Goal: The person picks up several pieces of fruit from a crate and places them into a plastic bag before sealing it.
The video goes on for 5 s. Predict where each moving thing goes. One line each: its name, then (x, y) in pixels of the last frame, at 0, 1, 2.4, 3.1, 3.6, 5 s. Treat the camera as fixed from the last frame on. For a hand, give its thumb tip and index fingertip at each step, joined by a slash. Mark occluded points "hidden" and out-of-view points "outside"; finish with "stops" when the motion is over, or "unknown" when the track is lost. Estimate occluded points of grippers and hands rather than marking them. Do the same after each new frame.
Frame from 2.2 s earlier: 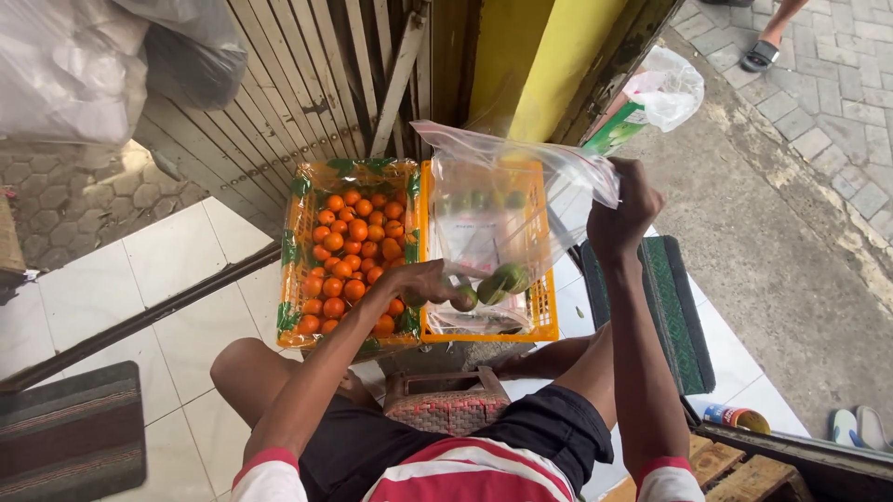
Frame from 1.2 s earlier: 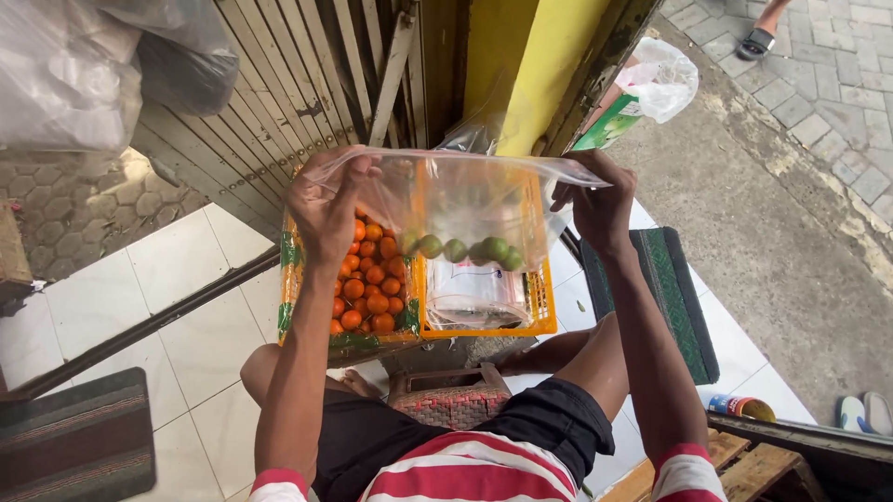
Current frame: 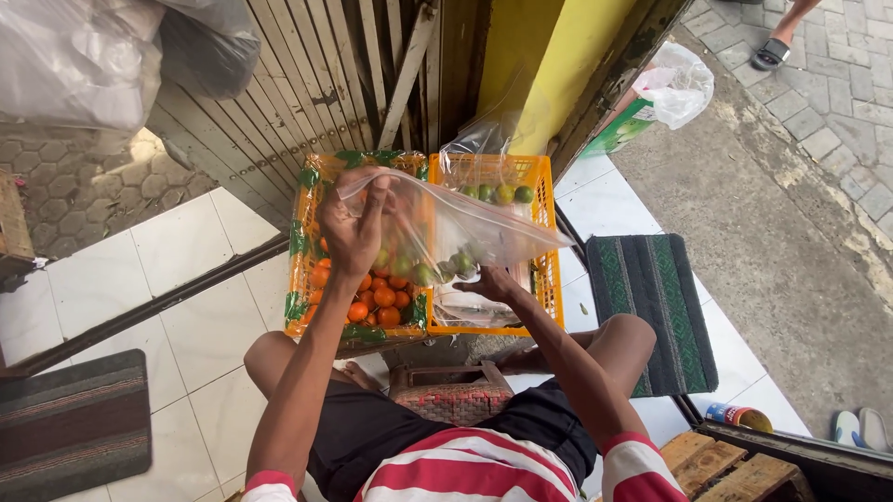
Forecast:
clear zip bag with green citrus fruit: (440, 230) (435, 187) (521, 183) (516, 151) (524, 146) (516, 221)
left hand: (383, 180)/(386, 173) (379, 95)/(378, 78) (484, 83)/(488, 64) (439, 62)/(436, 46) (480, 79)/(482, 64) (453, 191)/(460, 183)
right hand: (450, 287)/(460, 256) (529, 253)/(505, 233) (515, 273)/(505, 252) (546, 269)/(534, 256) (542, 256)/(544, 232) (603, 198)/(591, 202)

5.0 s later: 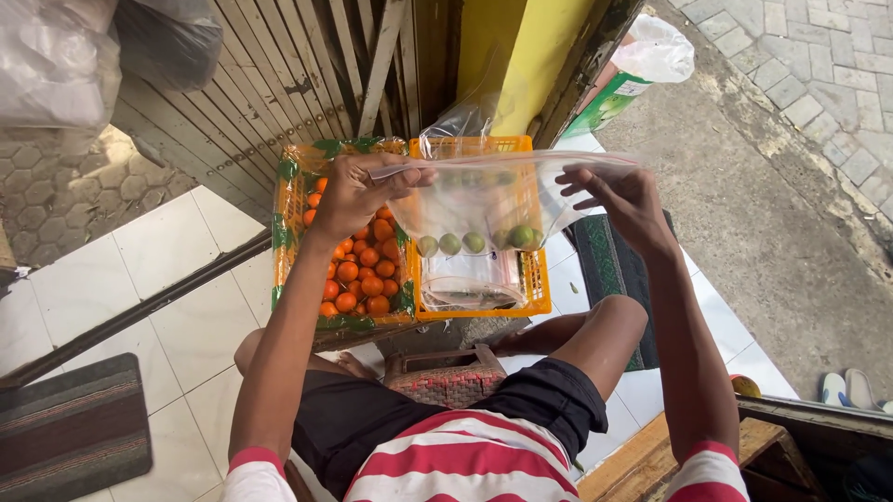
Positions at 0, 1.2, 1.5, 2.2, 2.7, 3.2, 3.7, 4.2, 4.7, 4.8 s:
clear zip bag with green citrus fruit: (488, 202) (481, 218) (491, 219) (488, 246) (495, 255) (503, 258) (499, 260) (492, 251) stops
left hand: (420, 174)/(428, 166) (438, 186)/(440, 178) (427, 194)/(428, 184) (435, 221)/(440, 216) (437, 241)/(443, 239) (441, 241)/(444, 238) (442, 230)/(444, 230) stops
right hand: (574, 175)/(564, 180) (562, 200)/(560, 200) (574, 191)/(566, 194) (462, 229)/(458, 198) (458, 243)/(452, 239) (456, 240)/(452, 238) (459, 236)/(456, 234) (457, 227)/(455, 226) stops

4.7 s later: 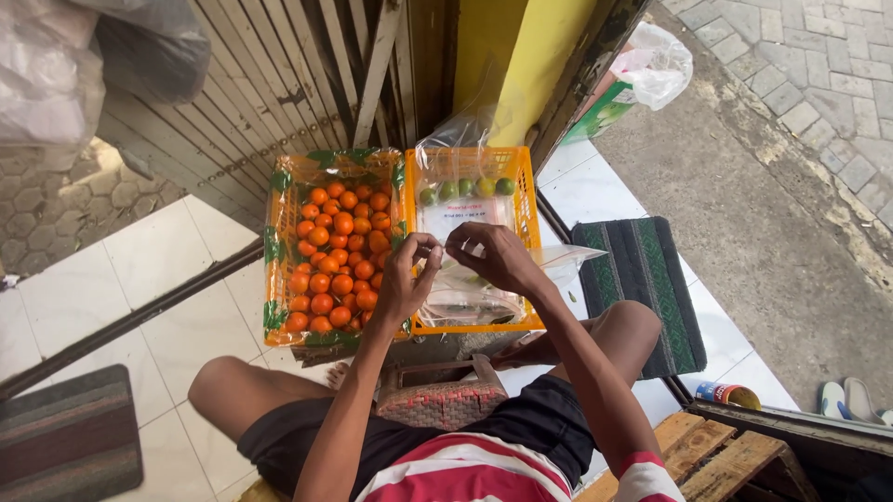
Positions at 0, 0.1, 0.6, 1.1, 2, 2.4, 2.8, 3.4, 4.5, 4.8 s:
right hand: (451, 254)/(448, 248) (454, 252)/(449, 247) (455, 253)/(453, 248) (456, 254)/(453, 252) (458, 258)/(457, 258) (454, 261)/(453, 261) (454, 261)/(452, 263) (460, 259)/(460, 263) (471, 260)/(467, 259) (471, 259)/(467, 257)

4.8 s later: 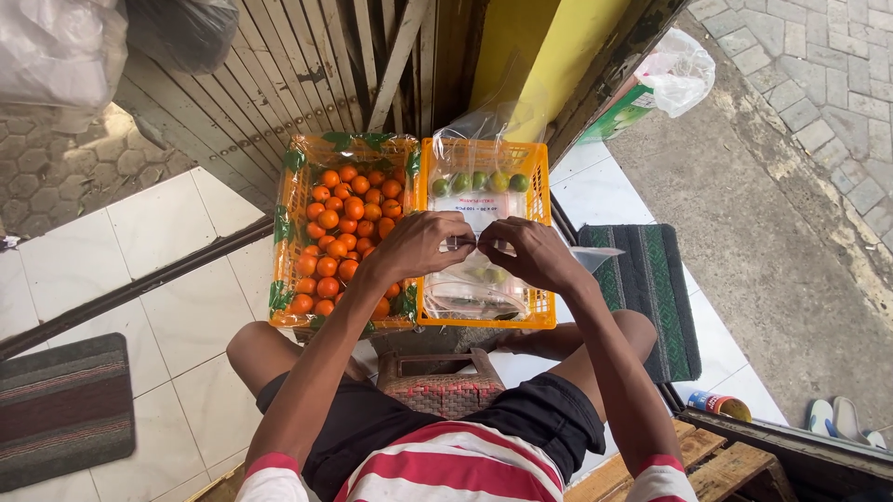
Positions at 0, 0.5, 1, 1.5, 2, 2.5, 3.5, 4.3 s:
left hand: (469, 246)/(463, 251) (474, 248)/(467, 252) (480, 250)/(471, 248) (481, 246)/(470, 251) (485, 247)/(475, 253) (485, 248)/(475, 253) (488, 247)/(480, 247) (491, 243)/(490, 247)
right hand: (488, 252)/(483, 249) (493, 253)/(490, 249) (498, 253)/(497, 247) (499, 250)/(501, 244) (500, 254)/(503, 249) (505, 249)/(507, 248) (514, 255)/(512, 246) (506, 253)/(510, 246)

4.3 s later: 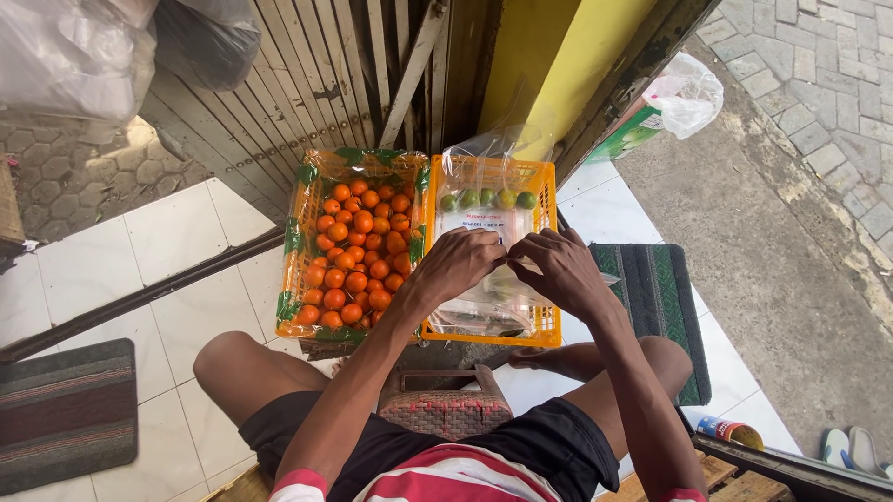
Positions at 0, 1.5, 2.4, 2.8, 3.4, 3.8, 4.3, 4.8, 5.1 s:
clear zip bag with green citrus fruit: (500, 282) (504, 282) (498, 284) (501, 283) (498, 281) (497, 282) (505, 259) (508, 236) (508, 217)
left hand: (497, 259)/(496, 263) (495, 267)/(487, 266) (477, 262)/(467, 262) (476, 259)/(466, 258) (469, 259)/(460, 259) (464, 260)/(457, 260) (431, 234)/(429, 239) (430, 200)/(434, 202) (425, 174)/(431, 174)
right hand: (511, 270)/(515, 263) (556, 287)/(560, 287) (587, 287)/(591, 286) (597, 289)/(600, 289) (601, 289)/(603, 290) (606, 288)/(603, 290) (619, 248)/(616, 243) (633, 217)/(628, 219) (632, 194)/(626, 197)

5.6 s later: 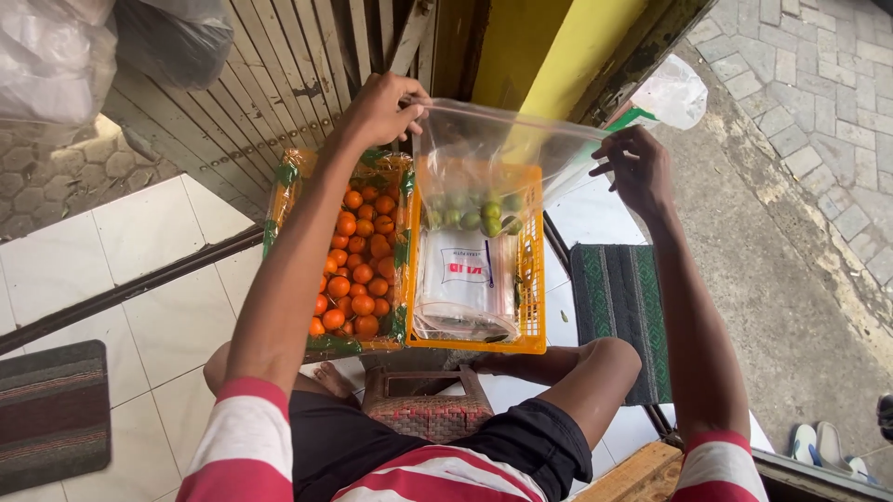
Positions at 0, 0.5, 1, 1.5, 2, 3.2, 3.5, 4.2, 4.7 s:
left hand: (419, 111)/(426, 113) (455, 194)/(486, 168) (435, 192)/(451, 161) (448, 292)/(452, 283) (443, 309)/(449, 305) (437, 299)/(451, 293) (437, 298)/(452, 293) (441, 298)/(451, 297) (439, 315)/(453, 294)
right hand: (607, 142)/(608, 147) (557, 149)/(583, 109) (505, 208)/(508, 184) (501, 276)/(496, 264) (459, 323)/(457, 303) (463, 303)/(462, 305) (463, 306)/(463, 306) (456, 310)/(454, 308) (467, 306)/(462, 301)

